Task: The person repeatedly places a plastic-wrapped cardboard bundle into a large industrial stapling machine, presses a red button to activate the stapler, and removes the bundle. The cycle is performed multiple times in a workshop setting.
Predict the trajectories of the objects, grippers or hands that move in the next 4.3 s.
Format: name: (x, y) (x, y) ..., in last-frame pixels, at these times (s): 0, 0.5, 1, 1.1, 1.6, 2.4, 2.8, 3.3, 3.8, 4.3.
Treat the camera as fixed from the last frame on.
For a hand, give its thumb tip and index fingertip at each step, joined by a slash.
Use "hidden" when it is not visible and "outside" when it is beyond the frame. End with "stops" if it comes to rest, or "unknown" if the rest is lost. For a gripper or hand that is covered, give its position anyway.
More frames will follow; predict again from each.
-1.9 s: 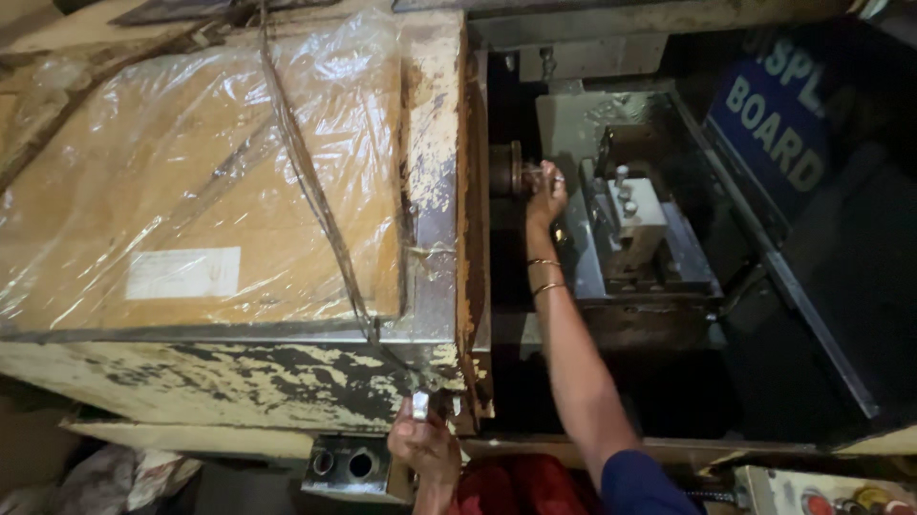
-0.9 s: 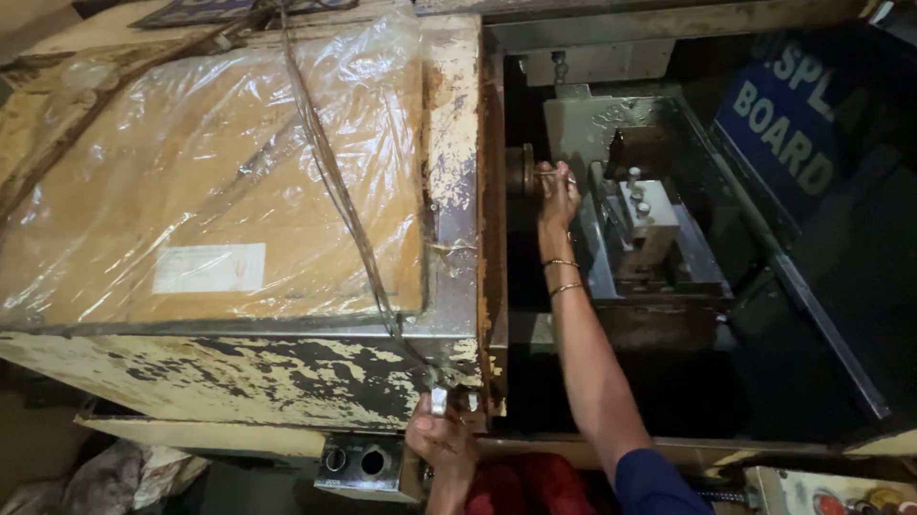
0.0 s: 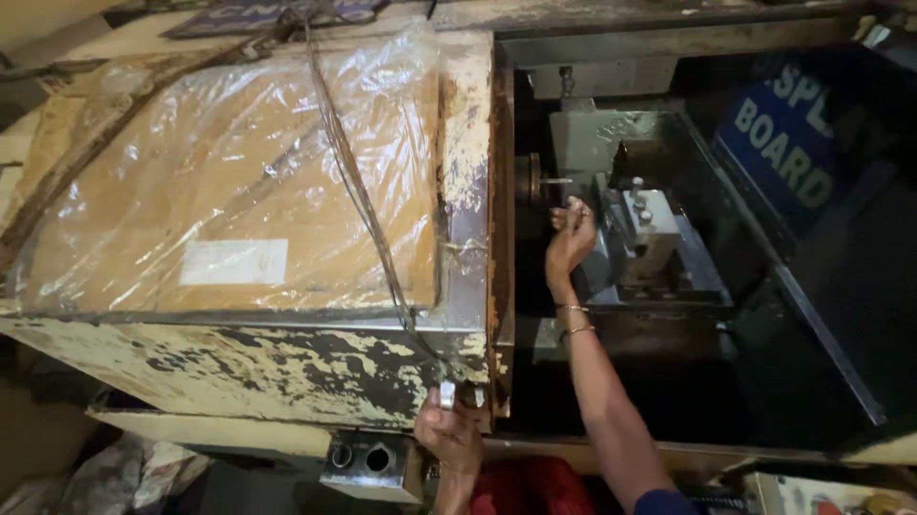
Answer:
sliding machine door with plastic-wrapped cardboard cover: (265, 229) (257, 226) (259, 227) (261, 226) (269, 229) (253, 229) (254, 235) (253, 263) stops
slim metal rod: (557, 180) (557, 180) (551, 181) (551, 183) (548, 195) (550, 189) (557, 193) (565, 309) (579, 412) (396, 392)
slim metal rod: (573, 209) (572, 181) (560, 184) (557, 185) (547, 188) (555, 179) (565, 185) (558, 294) (556, 408) (562, 277)
left hand: (433, 405)/(453, 403) (429, 412)/(451, 417) (423, 415)/(448, 423) (423, 417)/(449, 423) (423, 413)/(444, 422) (426, 416)/(429, 414) (420, 421)/(439, 421) (462, 449)/(436, 436) (559, 430)/(568, 407) (408, 382)/(417, 372)
right hand: (575, 204)/(568, 200) (566, 192)/(559, 189) (569, 178)/(557, 187) (565, 166)/(555, 190) (566, 172)/(558, 198) (576, 169)/(563, 189) (581, 177)/(567, 201) (587, 275)/(581, 300) (566, 367)/(591, 413) (576, 263)/(559, 256)

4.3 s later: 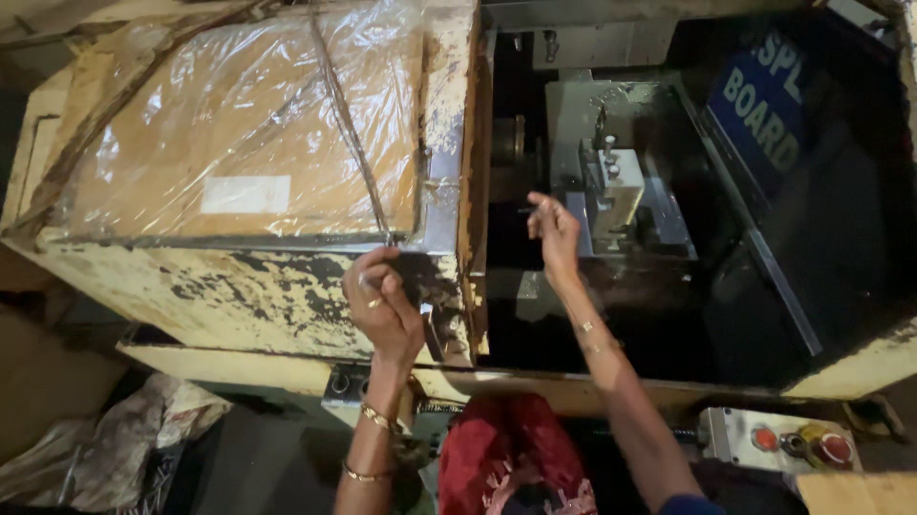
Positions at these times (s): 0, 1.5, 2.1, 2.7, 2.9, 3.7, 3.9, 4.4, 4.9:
sliding machine door with plastic-wrapped cardboard cover: (266, 169) (266, 169) (266, 169) (266, 169) (266, 169) (345, 183) (384, 203) (399, 168) (281, 227)
slim metal rod: (375, 280) (302, 266) hidden hidden hidden hidden hidden hidden (587, 438)
slim metal rod: (529, 210) (514, 127) (522, 137) (529, 145) (525, 144) (524, 136) (524, 136) hidden hidden
left hand: (385, 272)/(394, 271) (330, 253)/(346, 248) (334, 378)/(321, 368) (337, 383)/(318, 391) (331, 391)/(321, 382) (393, 332)/(396, 326) (407, 331)/(411, 322) (518, 349)/(522, 344) (572, 427)/(570, 399)
right hand: (543, 201)/(530, 196) (517, 137)/(513, 141) (548, 152)/(541, 142) (531, 155)/(536, 136) (528, 159)/(531, 139) (683, 350)/(693, 339) (760, 431)/(781, 431) (711, 421)/(738, 422) (591, 451)/(587, 410)

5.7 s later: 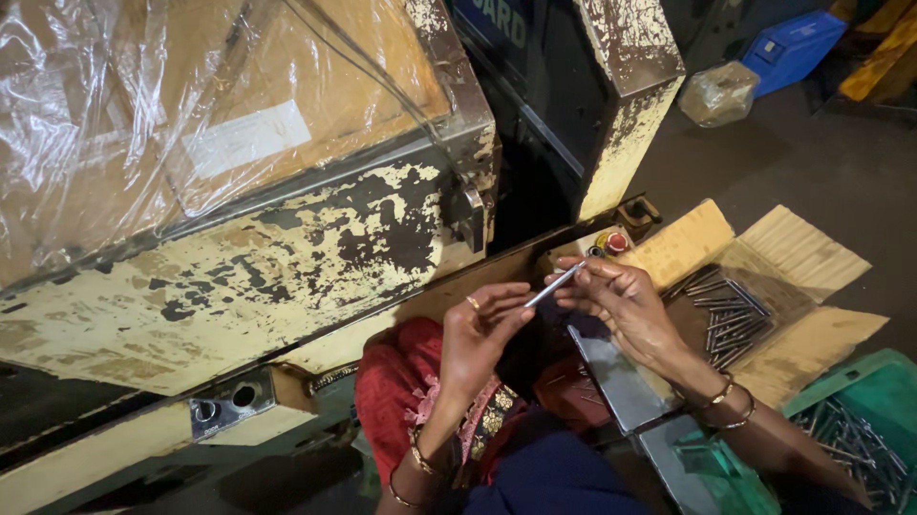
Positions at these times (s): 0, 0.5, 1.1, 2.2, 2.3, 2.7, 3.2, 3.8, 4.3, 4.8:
slim metal rod: (555, 285) (557, 288) (597, 296) (612, 306) (613, 307) (666, 316) hidden hidden hidden hidden
left hand: (529, 313)/(525, 287) (522, 307)/(511, 287) (561, 299)/(550, 281) (596, 297)/(586, 283) (597, 299)/(586, 284) (573, 275)/(570, 270) (462, 230)/(439, 217) (486, 221)/(473, 212) (488, 229)/(472, 215) (485, 226)/(475, 223)
right hand: (585, 274)/(562, 265) (595, 290)/(579, 265) (611, 310)/(608, 288) (622, 318)/(598, 314) (623, 320)/(598, 319) (691, 335)/(672, 327) (764, 344)/(770, 338) (667, 304)/(672, 298) (669, 301)/(677, 299) (687, 295)/(692, 292)

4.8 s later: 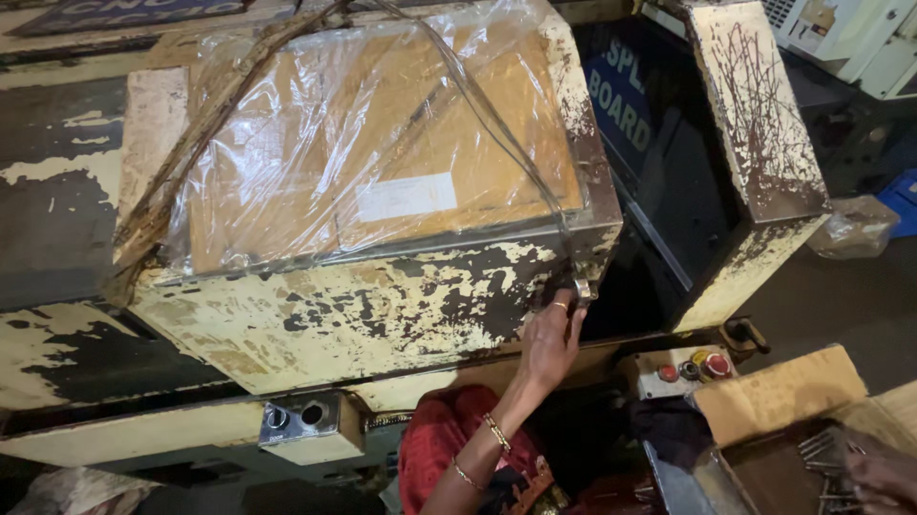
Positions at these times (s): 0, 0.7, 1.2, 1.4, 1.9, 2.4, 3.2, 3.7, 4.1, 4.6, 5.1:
sliding machine door with plastic-wrapped cardboard cover: (375, 183) (358, 186) (356, 192) (352, 191) (360, 188) (359, 189) (362, 188) (360, 194) (275, 206) (194, 217) (197, 219)
slim metal rod: hidden hidden hidden hidden hidden hidden hidden hidden hidden (496, 151) (473, 148)
slim metal rod: (851, 446) (675, 338) (696, 364) (687, 366) (688, 372) (686, 374) hidden hidden (637, 348) (523, 247) (477, 160)
left hand: (582, 306)/(572, 301) (579, 306)/(578, 305) (574, 292)/(589, 310) (572, 289)/(582, 308) (575, 291)/(581, 310) (576, 292)/(583, 310) (577, 293)/(582, 313) (573, 299)/(578, 320) (504, 304)/(522, 330) (423, 312)/(422, 316) (428, 312)/(432, 325)
right hand: (791, 439)/(798, 437) (673, 349)/(657, 348) (674, 365)/(663, 361) (677, 367)/(666, 363) (680, 366)/(669, 362) (681, 366)/(669, 364) (642, 507)/(636, 500) (656, 449)/(650, 440) (637, 346)/(621, 351) (520, 243)/(504, 237) (467, 146)/(463, 153)

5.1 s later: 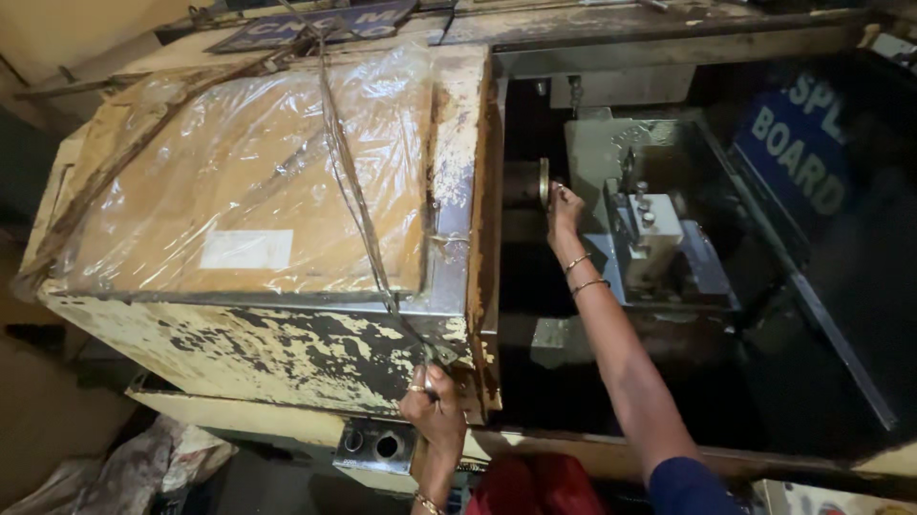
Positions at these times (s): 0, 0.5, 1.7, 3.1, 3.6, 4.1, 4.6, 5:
sliding machine door with plastic-wrapped cardboard cover: (272, 229) (268, 225) (275, 224) (268, 242) (268, 242) (268, 242) (375, 270) (427, 292)
slim metal rod: (556, 183) (575, 186) hidden (575, 211) (573, 215) (580, 217) (647, 285) (725, 364)
slim metal rod: (563, 195) (595, 196) (569, 186) (562, 195) (560, 196) (568, 198) (569, 187) (569, 187)
left hand: (434, 366)/(442, 379) (430, 374)/(440, 391) (435, 378)/(440, 380) (348, 443)/(341, 465) (350, 454)/(340, 472) (353, 441)/(355, 437) (412, 388)/(398, 392) (448, 385)/(449, 376)
right hand: (555, 179)/(548, 186) (606, 181)/(597, 180) (565, 181)/(569, 186) (559, 206)/(565, 194) (556, 212)/(567, 193) (565, 215)/(571, 191) (741, 456)/(767, 441) outside

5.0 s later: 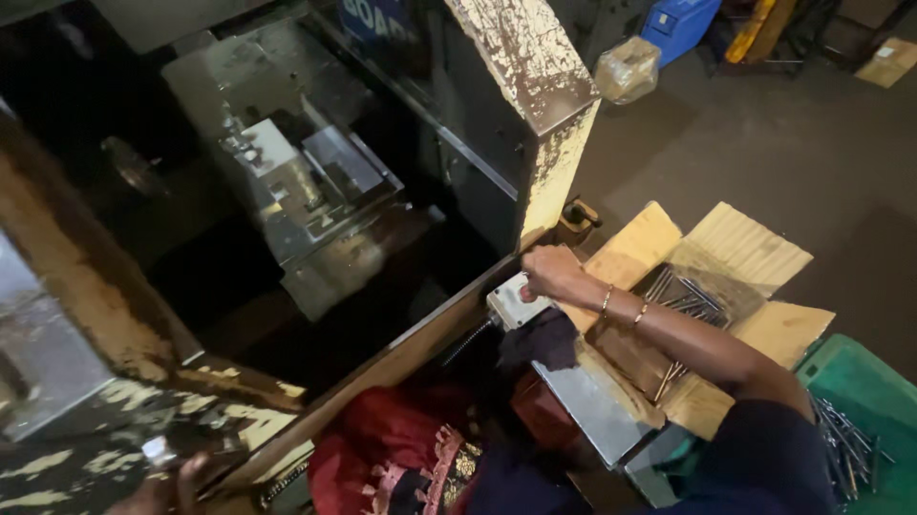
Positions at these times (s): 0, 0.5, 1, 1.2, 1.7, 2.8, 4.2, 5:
sliding machine door with plastic-wrapped cardboard cover: (72, 386) (32, 284) (47, 268) (53, 265) outside stops
slim metal rod: (396, 234) (515, 265) (608, 354) hidden hidden hidden hidden hidden
left hand: (187, 453)/(182, 444) (369, 335)/(360, 353) (394, 314)/(389, 332) (396, 313)/(393, 329) (341, 378)/(321, 356) outside outside outside
right hand: (530, 297)/(542, 280) (503, 293)/(494, 251) (604, 384)/(579, 330) (838, 448)/(820, 399) (538, 372)/(534, 339) outside outside outside

